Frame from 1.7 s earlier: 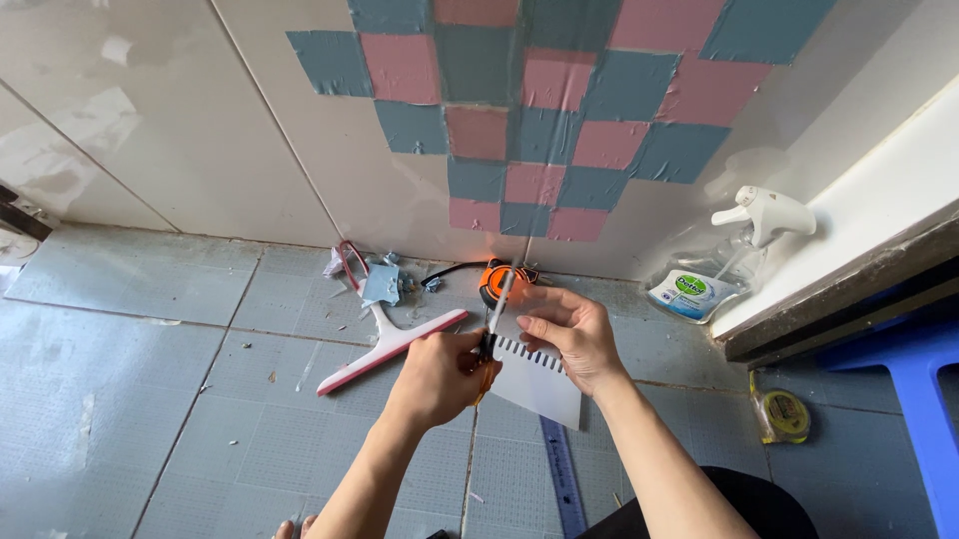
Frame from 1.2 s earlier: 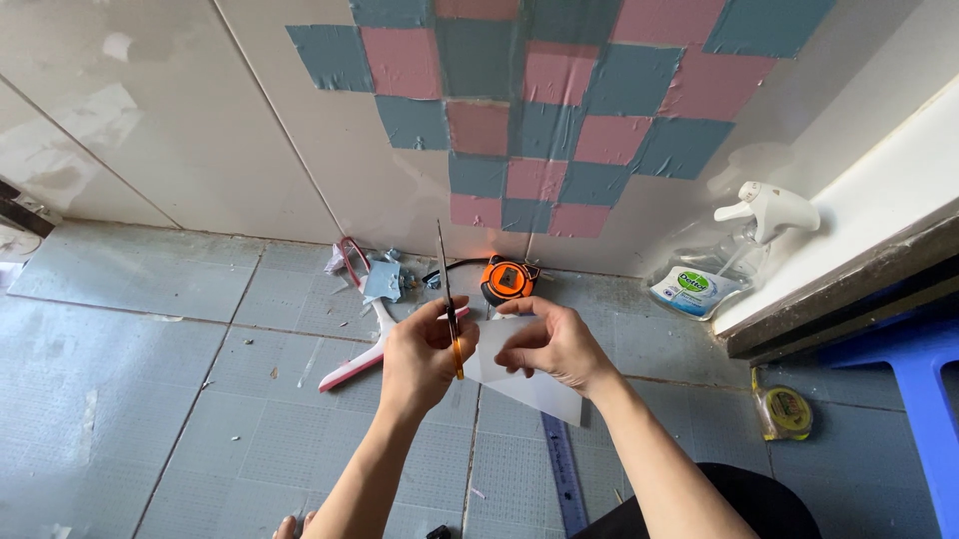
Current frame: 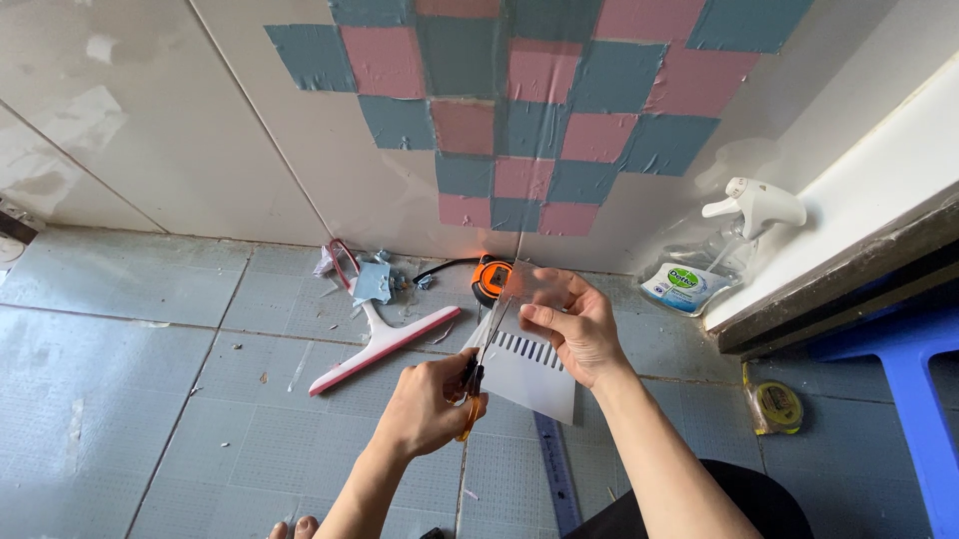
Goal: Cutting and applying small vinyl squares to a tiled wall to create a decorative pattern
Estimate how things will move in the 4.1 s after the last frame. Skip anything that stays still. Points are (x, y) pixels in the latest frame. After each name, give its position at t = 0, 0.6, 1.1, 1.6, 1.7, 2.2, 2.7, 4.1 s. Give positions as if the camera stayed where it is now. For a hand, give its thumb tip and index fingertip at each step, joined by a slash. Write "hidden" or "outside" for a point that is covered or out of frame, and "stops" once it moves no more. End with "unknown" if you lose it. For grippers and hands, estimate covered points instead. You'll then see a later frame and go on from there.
orange and black handled scissors: (478, 367) (478, 364) (484, 360) (487, 355) (487, 353) (485, 351) (488, 344) (446, 315)
translucent vinyl square: (527, 301) (527, 301) (534, 300) (535, 300) (534, 300) (534, 301) (530, 306) (499, 331)
left hand: (478, 402)/(478, 365) (481, 394)/(484, 374) (486, 397)/(484, 358) (489, 396)/(487, 354) (490, 394)/(487, 354) (488, 388)/(486, 357) (490, 382)/(488, 346) (472, 337)/(463, 310)
right hand: (535, 311)/(541, 273) (532, 310)/(540, 274) (533, 310)/(540, 282) (530, 310)/(537, 283) (531, 310)/(538, 281) (528, 313)/(533, 284) (515, 313)/(528, 287) (493, 340)/(499, 302)

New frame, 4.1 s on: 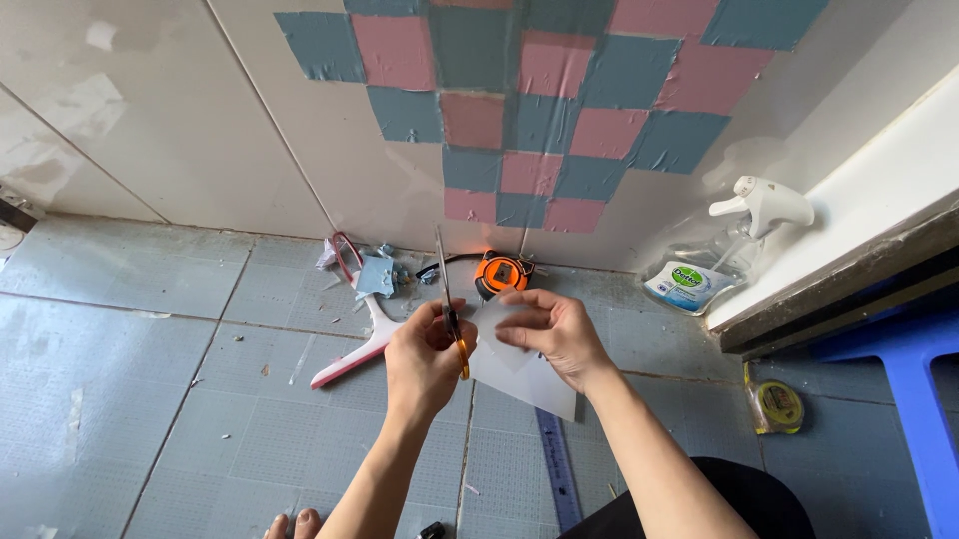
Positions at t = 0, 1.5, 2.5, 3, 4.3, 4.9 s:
orange and black handled scissors: (450, 311) (470, 355) (476, 341) (466, 346) (449, 324) (411, 306)
translucent vinyl square: (502, 328) (514, 313) (519, 312) (515, 315) (506, 317) (503, 332)
left hand: (475, 334)/(467, 306) (466, 392)/(474, 354) (470, 380)/(476, 336) (475, 374)/(467, 341) (489, 342)/(460, 314) (447, 321)/(426, 294)
right hand: (496, 337)/(502, 299) (513, 315)/(522, 285) (508, 319)/(518, 289) (506, 321)/(514, 290) (509, 316)/(519, 293) (504, 338)/(506, 303)

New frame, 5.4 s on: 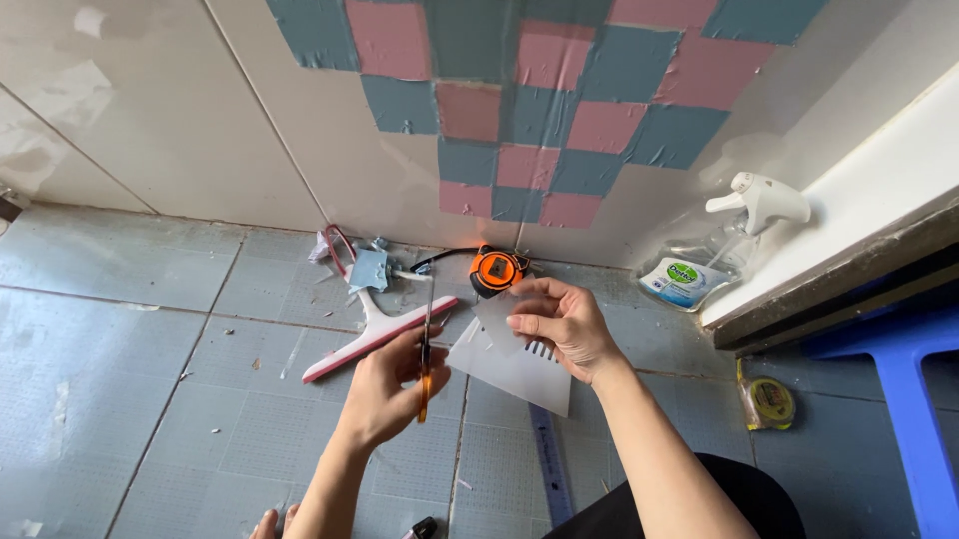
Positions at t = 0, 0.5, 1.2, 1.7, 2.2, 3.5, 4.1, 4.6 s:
orange and black handled scissors: (426, 352) (462, 376) (456, 400) stops
translucent vinyl square: (509, 319) (529, 305) (549, 309) (539, 194) (531, 84) (539, 50) (534, 46) (535, 40)
left hand: (445, 377)/(440, 331) (447, 412)/(425, 367) (456, 339)/(447, 343) (393, 179)/(388, 187) (517, 86)/(509, 90) (527, 24)/(482, 74) (518, 24)/(477, 81) (512, 84)/(475, 118)
right hand: (517, 324)/(514, 291) (533, 307)/(532, 294) (560, 315)/(562, 309) (561, 201)/(556, 194) (552, 93)/(567, 86) (581, 24)/(613, 86) (555, 14)/(601, 86) (518, 241)/(556, 239)

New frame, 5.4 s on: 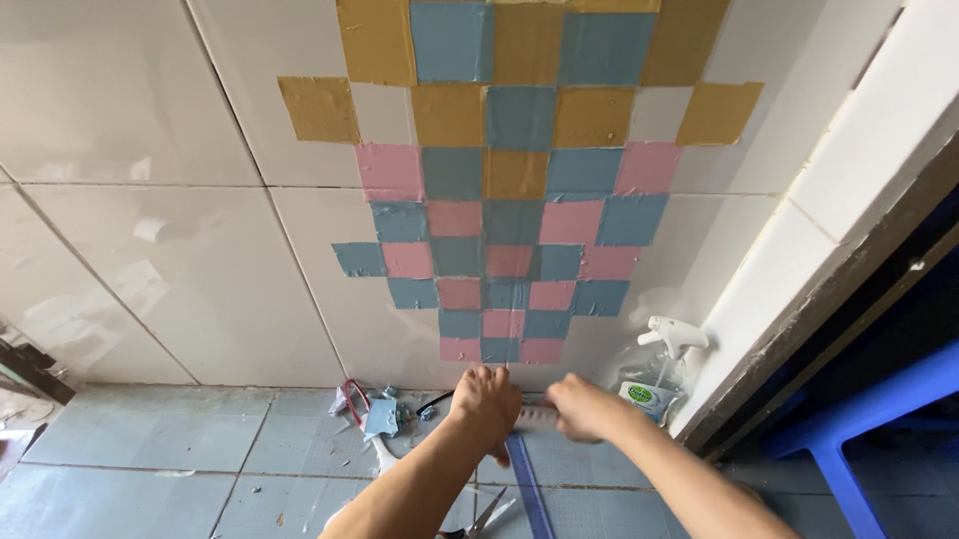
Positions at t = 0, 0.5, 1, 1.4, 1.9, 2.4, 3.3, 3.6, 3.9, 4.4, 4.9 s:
white slotted plastic scraper: (535, 418) (510, 297) (508, 295) (512, 306) (507, 297) (502, 293) (495, 305) (494, 316) stops
left hand: (498, 464)/(491, 400) (497, 313)/(508, 300) (483, 316)/(505, 287) (492, 326)/(510, 299) (483, 317)/(501, 290) (482, 311)/(499, 285) (477, 326)/(495, 301) (478, 331)/(495, 309) (481, 340)/(491, 305) (474, 329)/(492, 303) (469, 320)/(491, 297)
right hand: (574, 413)/(554, 421) (537, 327)/(518, 288) (533, 324)/(515, 289) (541, 341)/(518, 303) (540, 328)/(512, 294) (532, 316)/(510, 287) (528, 330)/(506, 302) (533, 346)/(507, 315) (516, 335)/(502, 309) (523, 337)/(500, 309) (526, 337)/(501, 305)

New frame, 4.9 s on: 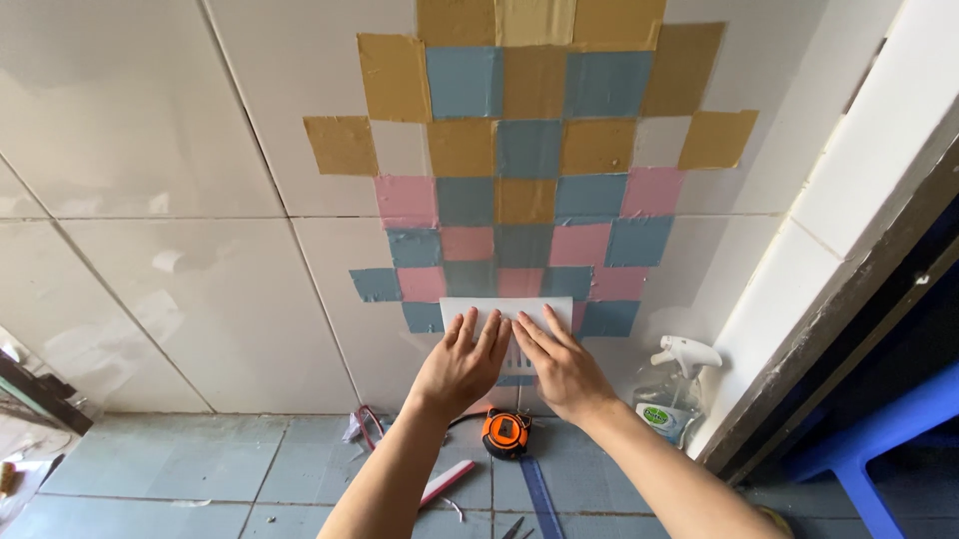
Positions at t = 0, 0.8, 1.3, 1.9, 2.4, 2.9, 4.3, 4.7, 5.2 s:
white slotted plastic scraper: (506, 332) (503, 327) (502, 330) (504, 335) (509, 321) (516, 317) (486, 306) (489, 305) (494, 309)
left hand: (485, 340)/(507, 317) (479, 345)/(502, 316) (481, 344)/(498, 319) (482, 346)/(499, 321) (479, 338)/(507, 313) (489, 334)/(514, 309) (478, 323)/(468, 338) (479, 322)/(471, 336) (476, 335)/(477, 322)
right hand: (542, 356)/(516, 324) (541, 355)/(510, 327) (549, 355)/(507, 327) (546, 363)/(510, 332) (553, 348)/(516, 323) (557, 347)/(522, 322) (599, 254)/(644, 149) (605, 260)/(646, 151) (555, 233)/(647, 146)

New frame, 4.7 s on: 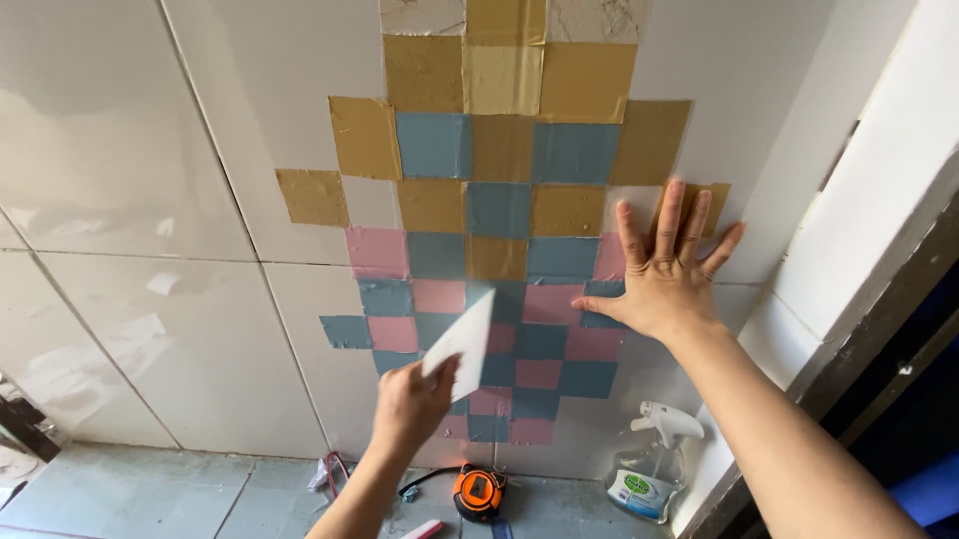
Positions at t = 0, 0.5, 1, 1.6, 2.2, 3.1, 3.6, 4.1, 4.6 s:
white slotted plastic scraper: (462, 346) (465, 351) (463, 349) (494, 355) (493, 327) (482, 324) (482, 321) (478, 322) (474, 328)
left hand: (450, 364)/(442, 377) (445, 377)/(448, 363) (444, 377)/(447, 363) (494, 370)/(502, 335) (521, 338)/(537, 306) (516, 333)/(528, 303) (516, 336)/(525, 306) (509, 338)/(520, 306) (503, 340)/(515, 307)
right hand: (583, 306)/(625, 201) (532, 276)/(627, 196) (539, 289)/(621, 203) (563, 428)/(553, 274) (565, 361)/(549, 298) (555, 355)/(540, 292) (550, 358)/(538, 294) (545, 364)/(532, 297) (547, 363)/(529, 298)

